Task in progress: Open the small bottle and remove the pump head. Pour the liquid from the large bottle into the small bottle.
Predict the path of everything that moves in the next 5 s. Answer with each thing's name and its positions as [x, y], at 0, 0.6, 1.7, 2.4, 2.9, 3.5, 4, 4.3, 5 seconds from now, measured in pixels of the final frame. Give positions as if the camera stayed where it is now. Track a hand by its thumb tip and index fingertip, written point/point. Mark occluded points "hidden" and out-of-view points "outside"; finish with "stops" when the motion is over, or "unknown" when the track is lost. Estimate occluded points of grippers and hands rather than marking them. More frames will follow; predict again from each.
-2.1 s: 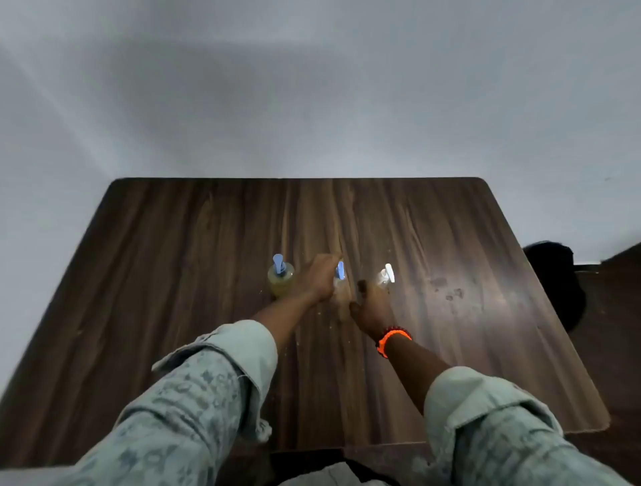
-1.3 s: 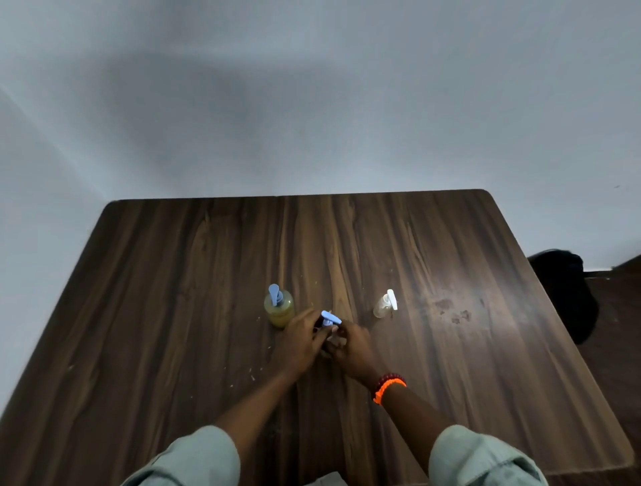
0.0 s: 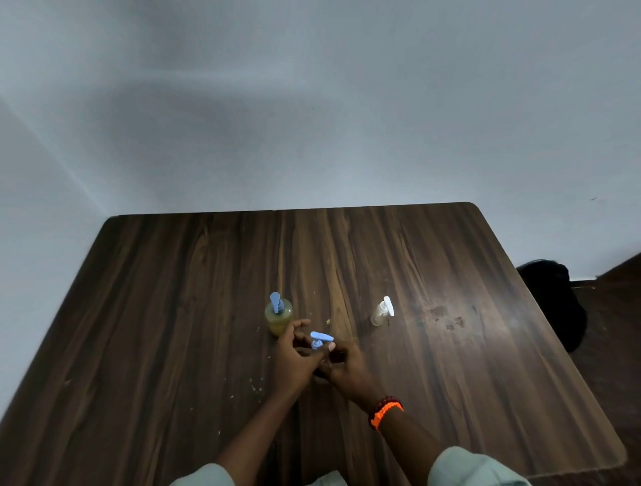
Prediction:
small clear plastic bottle: hidden [324, 363] [337, 378] [285, 367] [267, 367] [309, 372] [311, 375] [326, 383] [327, 379]
small blue pump head with tube: [319, 340] [315, 320] [298, 381] [302, 393] stops
large yellow-green bottle with blue pump: [278, 316] [278, 316] [278, 316] [278, 316] [280, 313] [355, 376] [356, 385] [371, 397] [375, 413]
left hand: [331, 349]/[313, 324] [322, 329]/[318, 323] [304, 388]/[295, 388] [292, 378]/[289, 368] [276, 375]/[272, 367] [317, 384]/[309, 365] [319, 389]/[315, 372] [331, 393]/[326, 376] [335, 392]/[326, 366]
right hand: [315, 358]/[316, 343] [313, 374]/[321, 353] [324, 381]/[334, 363] [302, 338]/[305, 324] [270, 332]/[278, 304] [332, 392]/[357, 366] [339, 402]/[351, 360] [350, 413]/[366, 353] [350, 432]/[356, 356]

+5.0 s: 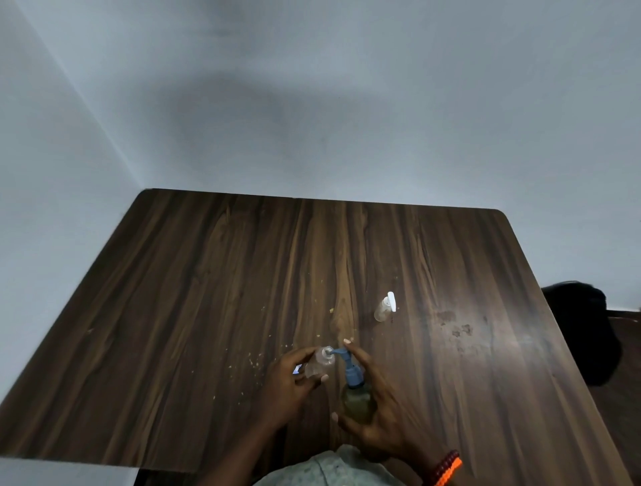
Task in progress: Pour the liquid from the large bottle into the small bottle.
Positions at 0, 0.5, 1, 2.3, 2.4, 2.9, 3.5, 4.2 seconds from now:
small clear plastic bottle: [319, 363] [318, 367] [317, 367] [318, 376] stops
large yellow-green bottle with blue pump: [358, 399] [352, 405] [350, 402] [352, 410] [352, 409] [348, 411] stops
left hand: [325, 376]/[321, 350] [325, 377]/[323, 354] [324, 377]/[324, 354] [328, 384]/[327, 364] [328, 384]/[327, 361] [327, 385]/[326, 364] stops
right hand: [332, 414]/[349, 342] [325, 414]/[341, 347] [327, 409]/[343, 348] [328, 416]/[339, 362] [327, 419]/[339, 357] [325, 419]/[334, 360] [321, 416]/[333, 354] [323, 421]/[334, 365]

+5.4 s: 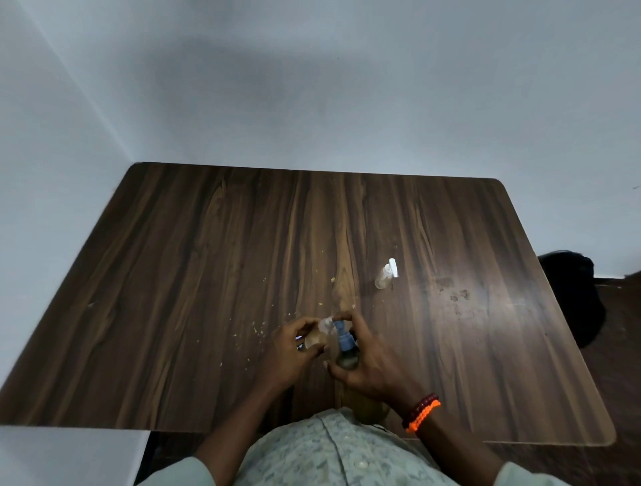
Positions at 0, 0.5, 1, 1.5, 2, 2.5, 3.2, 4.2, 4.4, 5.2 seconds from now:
small clear plastic bottle: [319, 334] [319, 338] [326, 342] [329, 347] stops
large yellow-green bottle with blue pump: [350, 359] [350, 364] [357, 369] [364, 379] [370, 392] stops
left hand: [326, 345]/[324, 323] [326, 351]/[325, 327] [331, 352]/[327, 328] [336, 362]/[334, 336] [341, 361]/[338, 335] [340, 357]/[335, 332] [340, 360]/[333, 330] [341, 358]/[336, 334] stops
right hand: [325, 360]/[333, 319] [326, 362]/[337, 319] [331, 367]/[341, 328] [334, 385]/[348, 328] [365, 332]/[339, 348] [360, 330]/[337, 348] [358, 331]/[340, 356] [360, 329]/[338, 354] [358, 332]/[343, 358] [358, 331]/[336, 352]

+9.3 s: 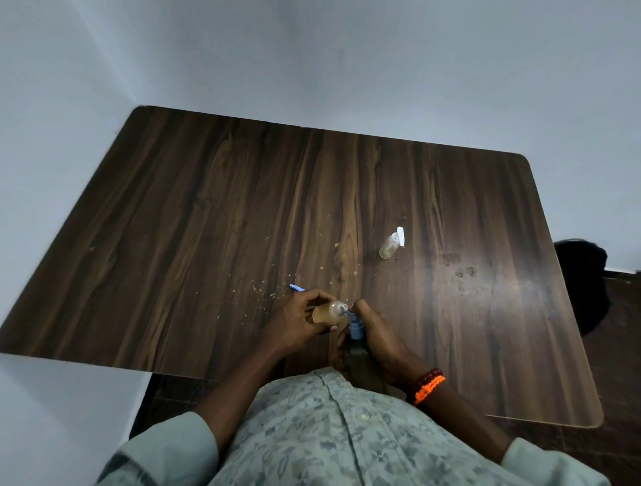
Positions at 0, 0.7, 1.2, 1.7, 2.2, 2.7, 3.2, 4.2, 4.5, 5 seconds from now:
right hand: [356, 300]/[339, 329] [356, 294]/[333, 316] [359, 297]/[335, 314] [357, 297]/[332, 316] [356, 298]/[332, 317] [355, 299]/[335, 325] [362, 303]/[338, 324] [360, 306]/[342, 331] [358, 300]/[336, 329] [359, 294]/[333, 311]

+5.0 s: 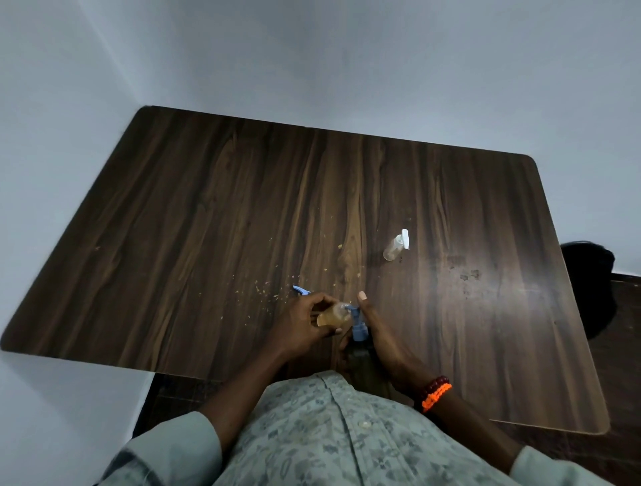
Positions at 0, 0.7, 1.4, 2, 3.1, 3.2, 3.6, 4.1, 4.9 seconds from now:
right hand: [363, 297]/[337, 314] [360, 300]/[335, 318] [360, 306]/[337, 322] [359, 308]/[338, 325] [337, 354]/[349, 314] [336, 353]/[347, 308] [339, 354]/[356, 314] [341, 352]/[354, 313] [340, 360]/[345, 317]

